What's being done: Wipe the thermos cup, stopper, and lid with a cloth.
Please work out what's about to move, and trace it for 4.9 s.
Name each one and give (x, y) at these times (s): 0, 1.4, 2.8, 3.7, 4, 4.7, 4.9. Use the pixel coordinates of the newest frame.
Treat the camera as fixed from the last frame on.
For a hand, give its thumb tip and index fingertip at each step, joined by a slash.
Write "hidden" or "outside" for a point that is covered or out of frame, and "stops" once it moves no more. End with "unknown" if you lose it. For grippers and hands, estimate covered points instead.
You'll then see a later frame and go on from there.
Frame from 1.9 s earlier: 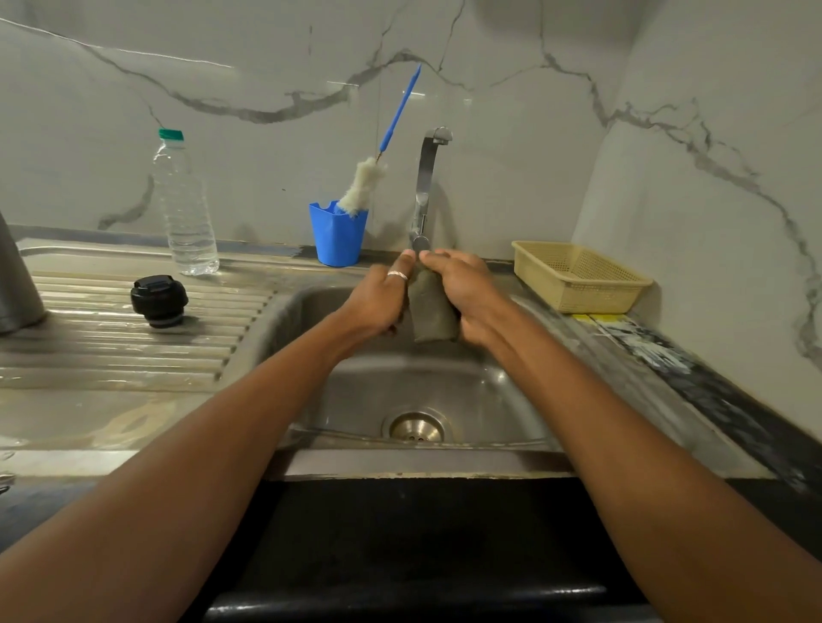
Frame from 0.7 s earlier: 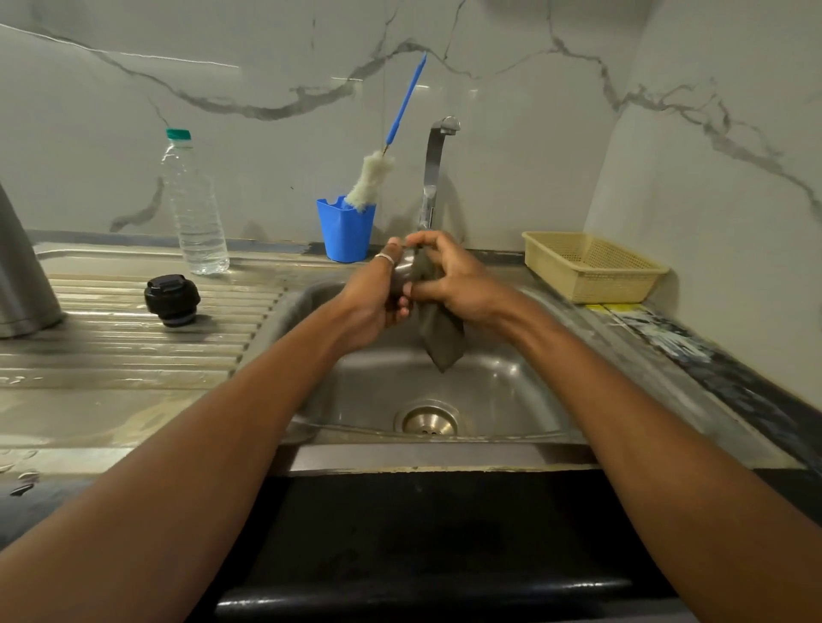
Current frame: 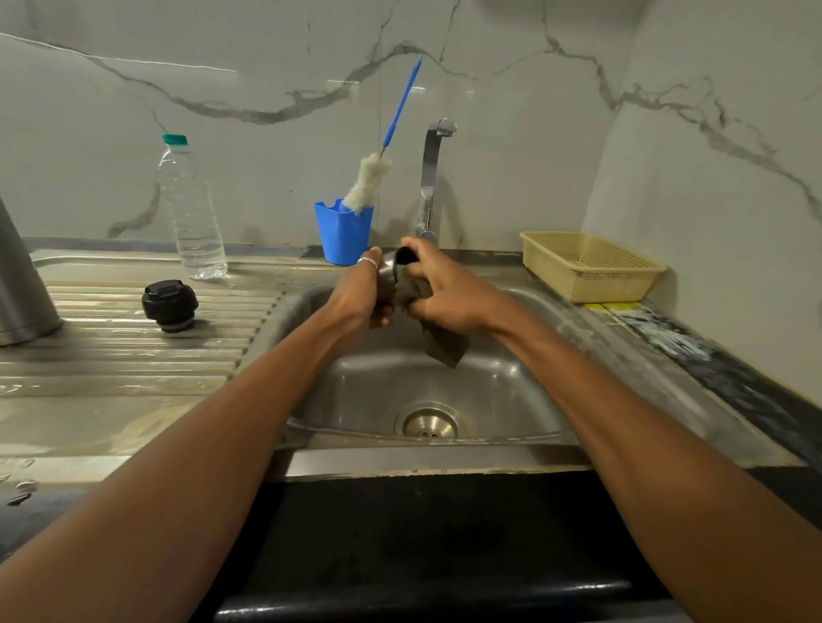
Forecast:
steel thermos cup lid: (392, 274) (417, 275) hidden (406, 278) (410, 288) (413, 280) (412, 282)
dark olive cloth: (439, 331) (457, 343) hidden (445, 339) (453, 354) stops
left hand: (375, 250)/(393, 274) (404, 229)/(423, 268) (382, 229)/(412, 268) (385, 232)/(423, 254) (403, 239)/(426, 280) (392, 223)/(430, 268) (409, 228)/(426, 279)
right hand: (410, 313)/(405, 243) (400, 307)/(421, 267) (412, 309)/(417, 265) (393, 320)/(398, 303) (388, 320)/(403, 304) (397, 320)/(413, 293) (421, 313)/(426, 269)

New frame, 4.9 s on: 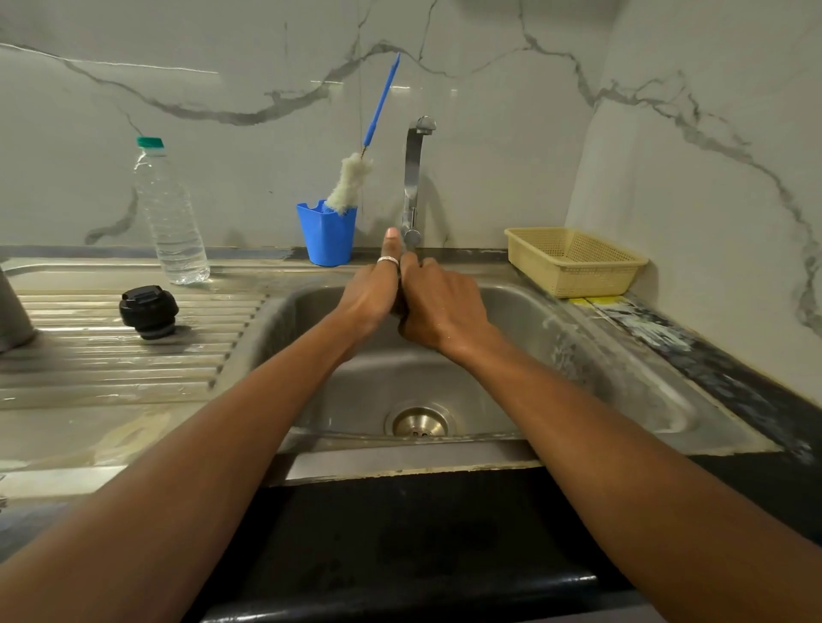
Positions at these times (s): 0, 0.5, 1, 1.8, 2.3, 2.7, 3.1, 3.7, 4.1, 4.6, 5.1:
steel thermos cup lid: (396, 281) (394, 284) (394, 299) (393, 296) (392, 278) (396, 284) (400, 290) (394, 283) (388, 299) (388, 291) (386, 292)
dark olive cloth: (440, 349) (433, 349) (450, 360) (443, 351) (439, 344) (445, 350) (450, 355) (445, 346) (450, 358) (430, 360) (430, 364)
left hand: (392, 227)/(412, 277) (375, 221)/(406, 268) (388, 229)/(403, 286) (382, 238)/(404, 290) (365, 219)/(408, 263) (370, 234)/(397, 270) (385, 239)/(411, 281) (372, 238)/(403, 271) (379, 253)/(396, 280) (376, 258)/(380, 271) (373, 253)/(379, 269)
right hand: (407, 312)/(411, 268) (372, 318)/(381, 315) (391, 334)/(408, 291) (401, 327)/(410, 282) (377, 311)/(382, 307) (388, 320)/(396, 270) (387, 334)/(400, 306) (383, 328)/(389, 310) (398, 328)/(400, 283) (393, 316)/(384, 311) (392, 324)/(382, 319)

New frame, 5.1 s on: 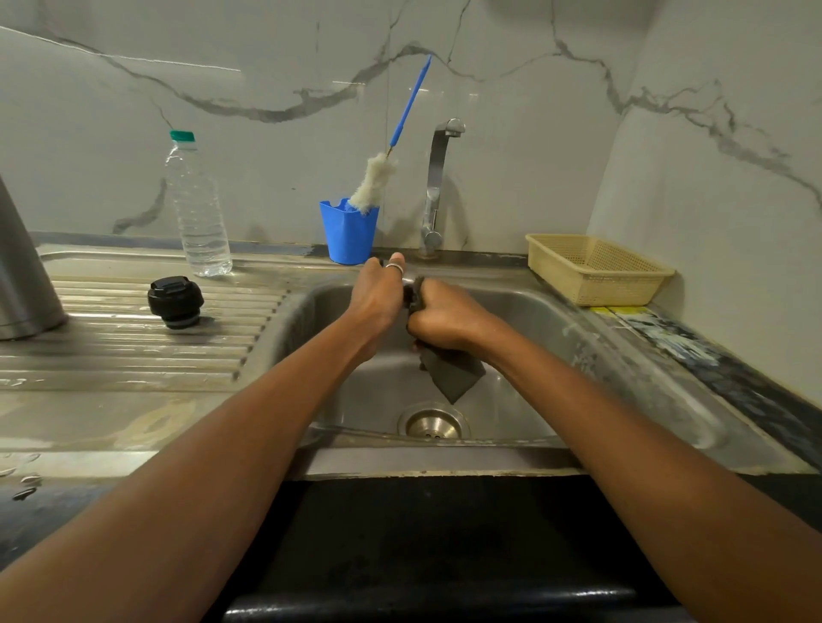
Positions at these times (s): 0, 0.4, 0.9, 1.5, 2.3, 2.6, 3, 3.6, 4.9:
steel thermos cup lid: (408, 293) (421, 290) (418, 287) (399, 281) (408, 303) (397, 314) (420, 284) hidden hidden
dark olive cloth: (451, 366) (457, 360) (456, 367) (445, 363) (460, 328) (458, 348) (453, 332) (429, 304) (464, 310)
left hand: (398, 253)/(402, 269) (416, 257)/(425, 275) (406, 249)/(415, 267) (391, 249)/(399, 267) (394, 231)/(412, 272) (387, 236)/(398, 274) (404, 238)/(409, 265) (366, 237)/(391, 266) (445, 249)/(415, 255)
right hand: (414, 325)/(403, 319) (414, 315)/(415, 320) (418, 324)/(413, 323) (409, 317)/(411, 315) (419, 250)/(434, 252) (392, 270)/(408, 302) (418, 250)/(420, 277) (417, 233)/(401, 272) (439, 262)/(430, 267)

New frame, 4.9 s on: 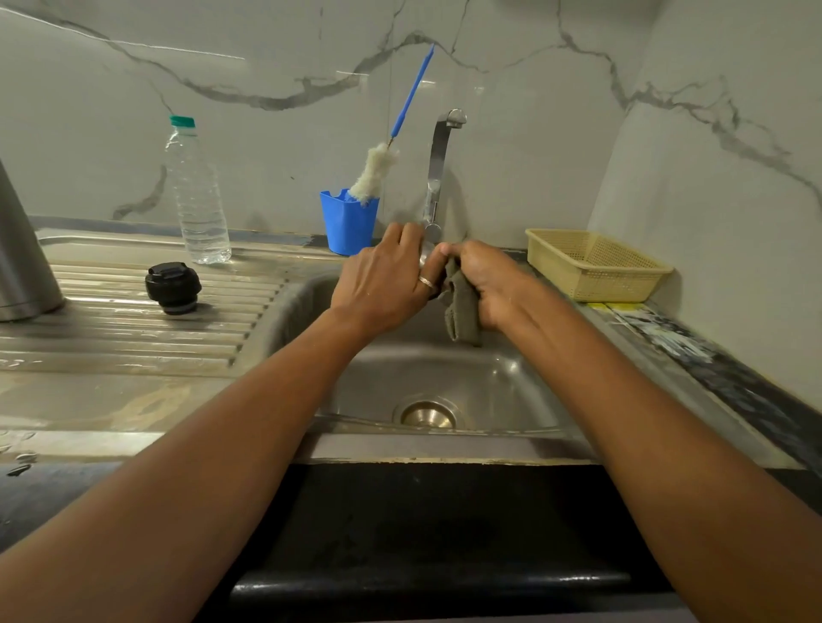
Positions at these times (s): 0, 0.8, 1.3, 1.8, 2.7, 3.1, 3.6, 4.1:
steel thermos cup lid: hidden hidden hidden hidden (379, 267) (381, 266) (383, 264) (403, 261)
dark olive cloth: (459, 302) (440, 298) (428, 324) (431, 332) (436, 329) (439, 299) (473, 314) (453, 304)
left hand: (441, 240)/(412, 247) (414, 222)/(404, 240) (387, 221)/(388, 263) (363, 233)/(394, 285) (364, 234)/(399, 272) (399, 218)/(406, 249) (373, 238)/(382, 261) (404, 251)/(399, 253)
right hand: (435, 254)/(426, 258) (433, 228)/(418, 256) (406, 240)/(401, 274) (391, 253)/(404, 285) (377, 281)/(381, 272) (403, 253)/(405, 257) (438, 278)/(432, 262) (430, 273)/(426, 275)

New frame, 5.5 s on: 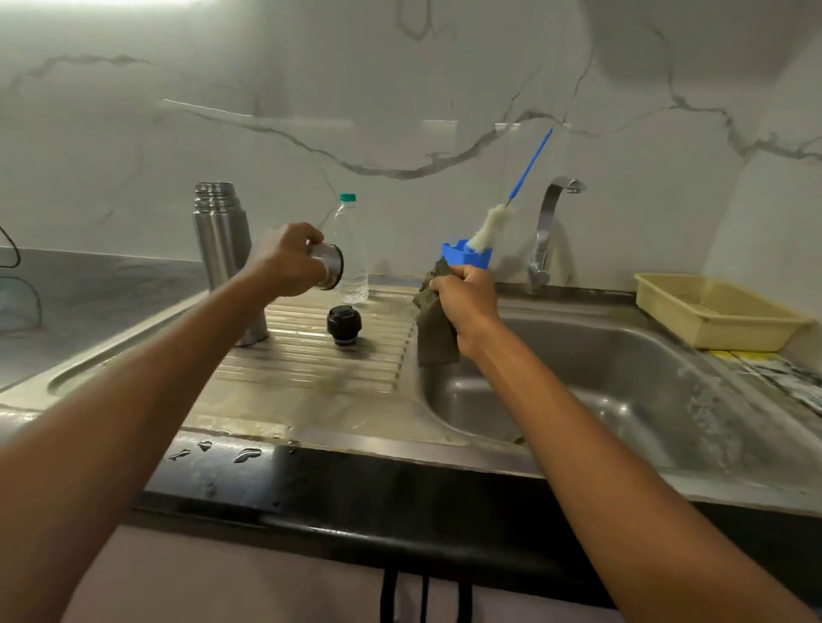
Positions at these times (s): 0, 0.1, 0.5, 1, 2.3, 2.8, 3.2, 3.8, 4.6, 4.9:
steel thermos cup lid: (322, 266) (308, 283) (293, 325) stops
dark olive cloth: (434, 319) (431, 326) (428, 344) (427, 341) (563, 329) (588, 339) (589, 334) (542, 349) (583, 337) (650, 292)
left hand: (320, 273)/(319, 239) (298, 280)/(307, 259) (292, 310)/(294, 311) (294, 323)/(299, 316) (544, 302)/(550, 298) (628, 379)/(581, 318) (575, 329)/(580, 325) (525, 306)/(535, 318) (538, 298)/(542, 297) (603, 263)/(607, 267)
right hand: (433, 289)/(431, 284) (431, 297)/(430, 291) (427, 304)/(423, 299) (423, 309)/(418, 301) (558, 308)/(570, 284) (588, 319)/(594, 320) (592, 305)/(595, 313) (543, 336)/(547, 338) (613, 286)/(607, 288) (688, 238)/(683, 243)

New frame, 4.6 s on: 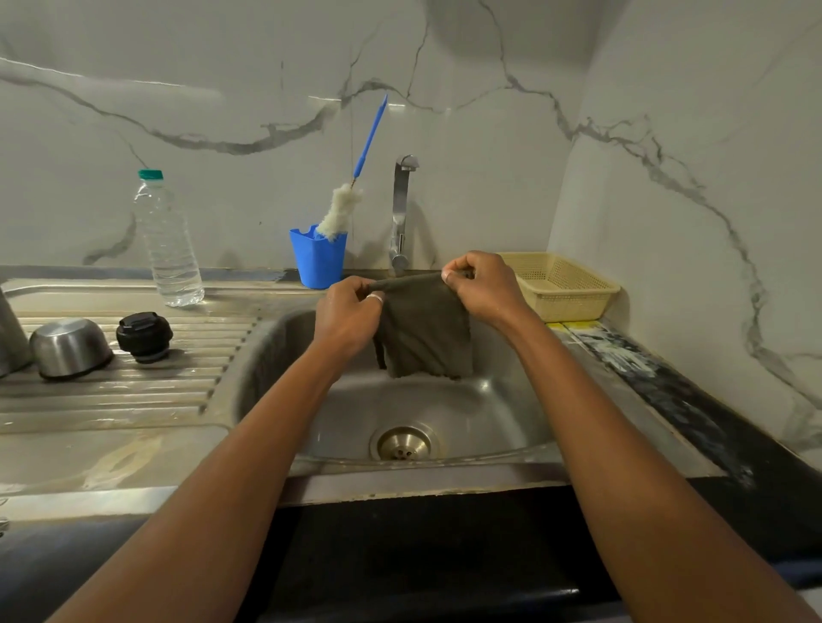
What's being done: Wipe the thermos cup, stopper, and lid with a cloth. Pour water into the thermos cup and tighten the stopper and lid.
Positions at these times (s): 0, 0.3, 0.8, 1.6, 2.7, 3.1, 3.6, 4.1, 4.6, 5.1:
dark olive cloth: (423, 325) (479, 274) (552, 220) (553, 287) stops
clear plastic water bottle with teal cap: (167, 243) (167, 243) (167, 243) (167, 243) (167, 243) (167, 245) (193, 214) (305, 260) (335, 305) (343, 303)
left hand: (376, 287)/(380, 286) (436, 246)/(440, 251) (519, 208)/(529, 201) (513, 272)/(498, 265) (158, 232)/(161, 224) (157, 182)/(120, 161) (186, 139)/(176, 128) (305, 154)/(304, 154) (327, 210)/(335, 219) (345, 206)/(343, 213)
right hand: (448, 269)/(445, 272) (510, 218)/(506, 223) (587, 187)/(567, 192) (551, 256)/(546, 266) (195, 264)/(200, 275) (133, 236)/(192, 221) (150, 202)/(205, 193) (265, 257)/(294, 228) (296, 301)/(324, 279) (302, 300)/(336, 280)

